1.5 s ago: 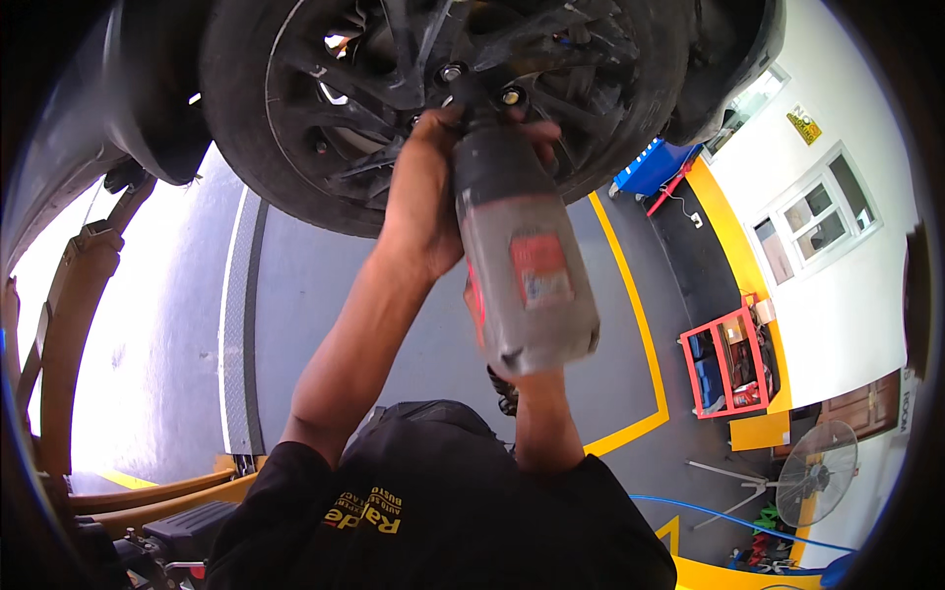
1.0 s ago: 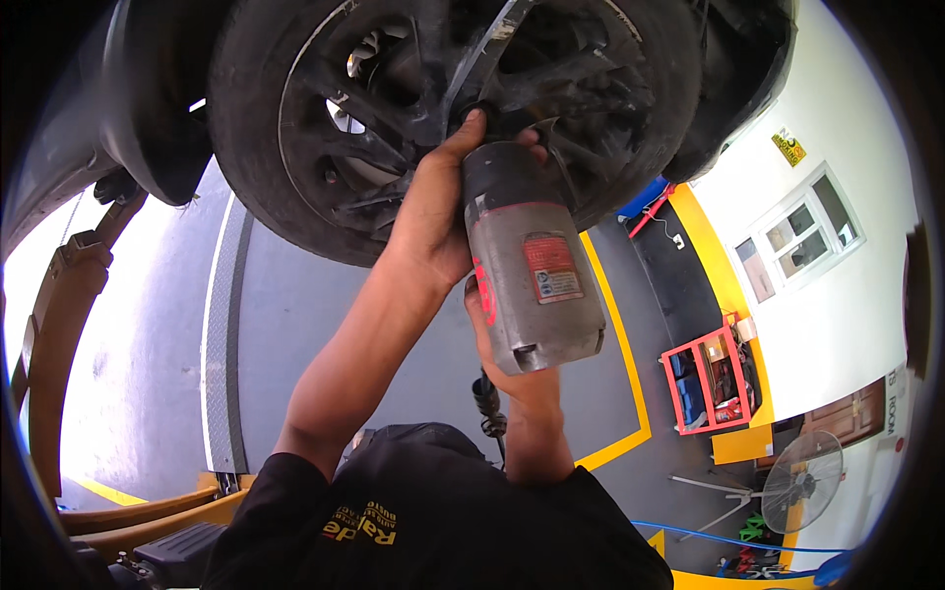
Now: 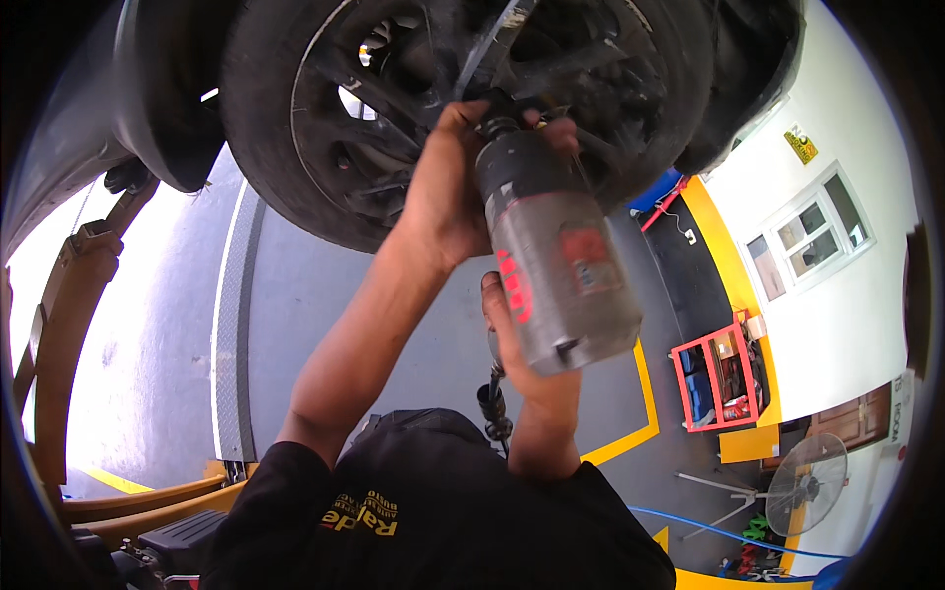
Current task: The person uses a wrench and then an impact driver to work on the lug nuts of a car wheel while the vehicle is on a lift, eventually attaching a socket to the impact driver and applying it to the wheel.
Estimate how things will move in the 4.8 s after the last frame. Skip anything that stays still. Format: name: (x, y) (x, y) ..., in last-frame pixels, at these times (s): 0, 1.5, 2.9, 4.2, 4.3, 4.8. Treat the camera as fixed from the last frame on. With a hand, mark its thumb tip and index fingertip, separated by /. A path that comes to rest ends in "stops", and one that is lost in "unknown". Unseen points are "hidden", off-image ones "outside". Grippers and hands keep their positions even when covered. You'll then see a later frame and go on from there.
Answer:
grey and red impact wrench: (551, 248) (481, 284) (582, 258) (568, 253) (545, 247) (567, 253)
black deep socket: (499, 118) hidden hidden (539, 133) (532, 129) (546, 137)
left hand: (488, 101)/(536, 115) (454, 147)/(491, 165) (543, 123)/(577, 151) (576, 344)/(621, 286) (576, 279)/(580, 205) (542, 130)/(570, 159)
right hand: (493, 294)/(502, 269) (447, 318)/(463, 284) (534, 289)/(539, 280) (501, 306)/(538, 247) (496, 298)/(522, 255) (525, 289)/(532, 268)

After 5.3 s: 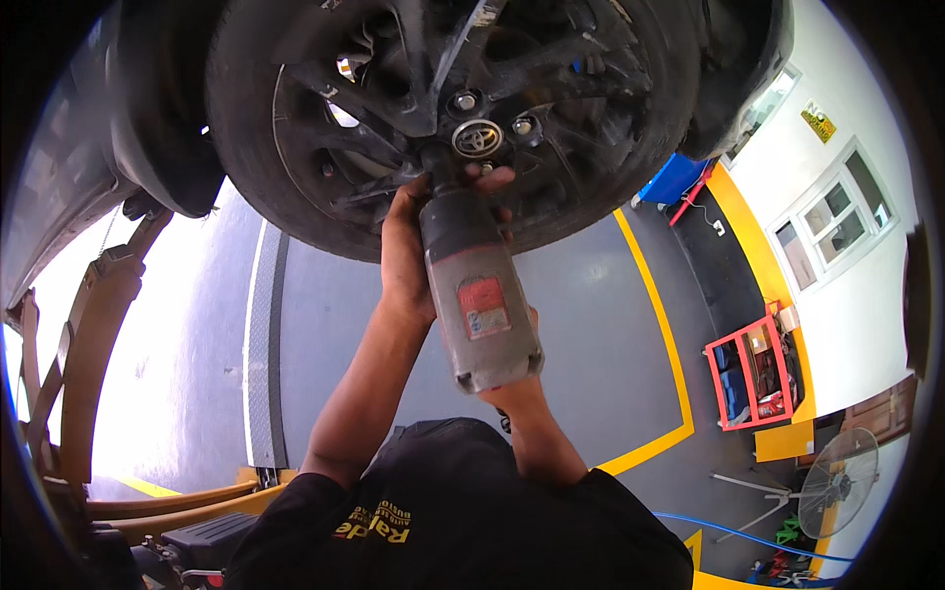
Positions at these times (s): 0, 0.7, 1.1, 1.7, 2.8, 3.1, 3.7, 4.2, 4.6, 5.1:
grey and red impact wrench: (475, 288) (471, 306) (527, 295) (536, 312) (484, 248) (478, 344) (687, 369) (746, 276) (757, 258) (736, 214)
black deep socket: (439, 162) (449, 168) (503, 186) (493, 182) (496, 164) (498, 156) (655, 312) (650, 222) (677, 213) (668, 172)
left hand: (422, 181)/(475, 174) (438, 174)/(476, 188) (484, 178)/(530, 188) (487, 175)/(518, 190) (465, 104)/(497, 118) (469, 162)/(508, 174) (652, 300)/(654, 312) (653, 204)/(651, 210) (683, 201)/(679, 204) (668, 160)/(666, 164)
right hand: (449, 346)/(466, 291) (444, 346)/(471, 290) (488, 330)/(498, 300) (497, 348)/(515, 303) (461, 306)/(512, 224) (496, 395)/(533, 314) (640, 411)/(660, 374) (710, 323)/(721, 297) (737, 297)/(739, 291) (723, 246)/(726, 245)

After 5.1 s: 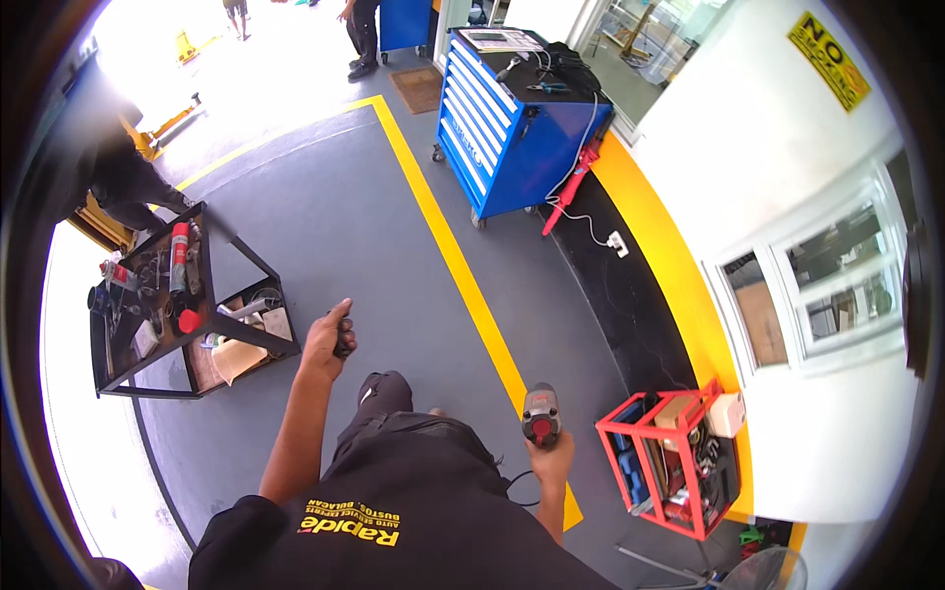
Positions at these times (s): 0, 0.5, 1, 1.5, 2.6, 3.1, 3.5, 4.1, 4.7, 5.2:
grey and red impact wrench: (542, 416) (532, 272) (499, 248) (470, 228) (153, 219) (153, 277) (152, 249) stops
black deep socket: (343, 342) (421, 116) hidden hidden hidden hidden hidden (200, 88) (153, 90) (130, 107)
ratchet wrench with dark grip: (509, 68) (509, 68) (509, 68) (494, 79) (374, 116) (322, 109) (275, 122) (175, 81) (161, 67) (140, 85)
left hand: (347, 300)/(346, 311) (436, 115)/(432, 119) (500, 67)/(487, 67) (505, 81)/(499, 84) (380, 124)/(390, 133) (327, 111)/(334, 118) (267, 125)/(275, 135) (179, 97)/(182, 100) (135, 100)/(141, 95) (115, 118)/(122, 112)
right hand: (527, 439)/(540, 429) (524, 299)/(531, 303) (481, 297)/(484, 306) (451, 233)/(456, 247) (162, 226)/(162, 230) (171, 279)/(174, 280) (210, 160)/(209, 171) (178, 84)/(179, 92) (163, 68)/(165, 76) (141, 87)/(143, 96)

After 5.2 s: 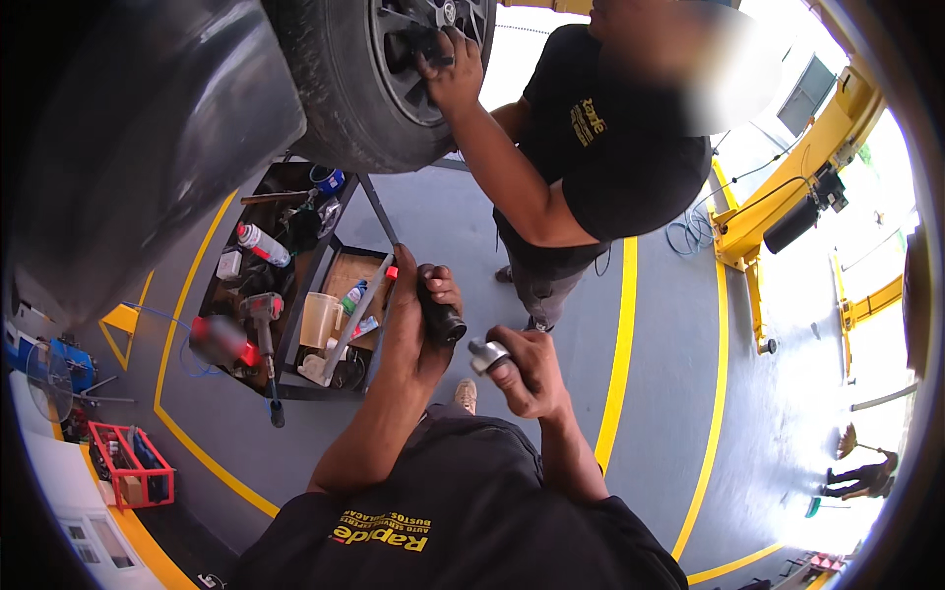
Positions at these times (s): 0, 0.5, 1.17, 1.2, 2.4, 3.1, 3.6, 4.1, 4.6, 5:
black deep socket: (442, 310) (471, 244) (473, 226) (472, 226) (496, 138) (453, 38) (452, 34) (451, 29) (444, 38) (444, 45)
ratchet wrench with dark grip: (499, 361) (514, 266) (520, 230) (522, 225) (528, 189) (497, 93) (478, 100) (486, 46) (485, 53) (478, 83)
left hand: (394, 253)/(432, 274) (418, 195)/(445, 222) (470, 221)/(455, 207) (462, 226)/(448, 214) (418, 460)/(416, 464) (376, 421)/(377, 424) (336, 223)/(270, 220) (340, 92)/(222, 119) (351, 94)/(226, 127) (340, 214)/(285, 215)
right hand: (480, 365)/(490, 359) (508, 270)/(502, 277) (494, 236)/(499, 245) (497, 227)/(499, 237) (518, 140)/(516, 162) (475, 35)/(475, 58) (469, 25)/(463, 41) (466, 24)/(467, 24) (460, 36)/(466, 36) (457, 74)/(470, 56)

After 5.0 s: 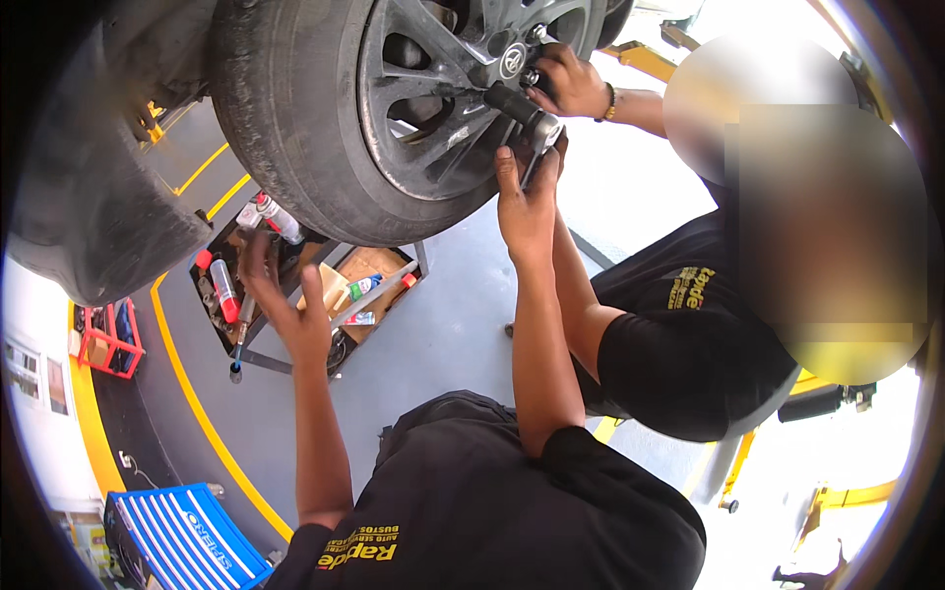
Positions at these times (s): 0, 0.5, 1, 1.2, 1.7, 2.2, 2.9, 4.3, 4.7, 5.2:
black deep socket: (509, 102) (567, 171) (355, 430) (408, 453) (452, 353) (443, 273) (336, 365) (193, 579) (199, 584) (216, 583)
ratchet wrench with dark grip: (532, 165) (529, 254) (394, 492) (433, 514) (572, 526) (559, 497) (540, 453) (136, 498) (141, 551) (170, 576)
left hand: (309, 272)/(261, 247) (326, 494)/(329, 495) (333, 388)/(369, 375) (407, 386)/(416, 390) (422, 329)/(430, 326) (426, 238)/(453, 246) (318, 347)/(324, 348) (183, 589)/(187, 585) outside (204, 586)/(210, 581)
right hand: (509, 145)/(538, 125) (588, 199)/(565, 209) (390, 466)/(374, 424) (422, 506)/(411, 468) (555, 497)/(559, 483) (527, 559)/(527, 561) (523, 420)/(523, 402) (138, 493)/(142, 490) (139, 546)/(142, 547) (175, 577)/(172, 575)

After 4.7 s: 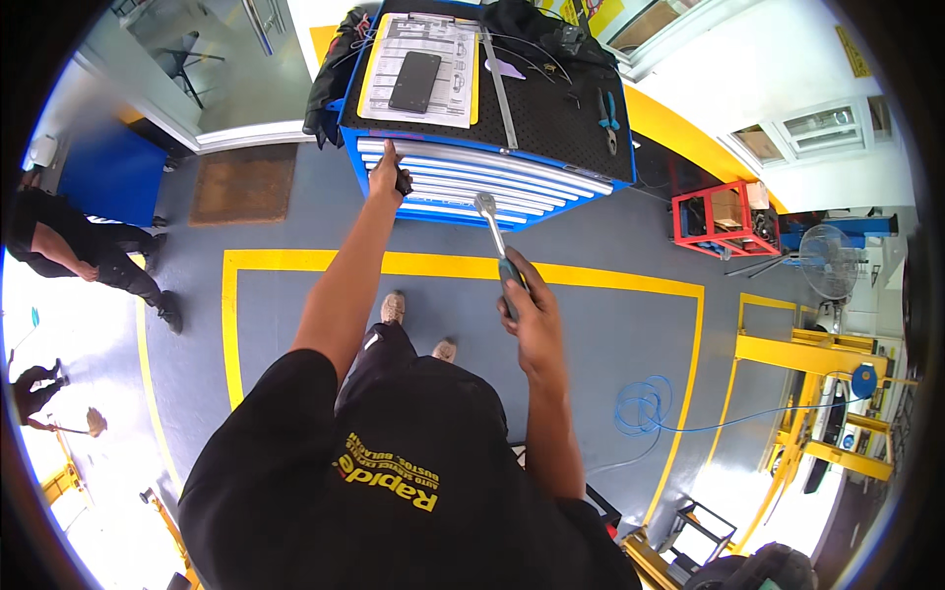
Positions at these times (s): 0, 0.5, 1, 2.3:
black deep socket: (403, 183) (368, 287) hidden outside
ratchet wrench with dark grip: (502, 254) (436, 193) (437, 205) hidden
blue tool chest drawer: (484, 167) (469, 211) (472, 221) hidden
left hand: (386, 139)/(401, 156) (379, 241)/(383, 251) (375, 270)/(369, 287) (414, 577)/(404, 574)
right hand: (507, 284)/(506, 258) (422, 218)/(435, 200) (411, 222)/(430, 204) outside

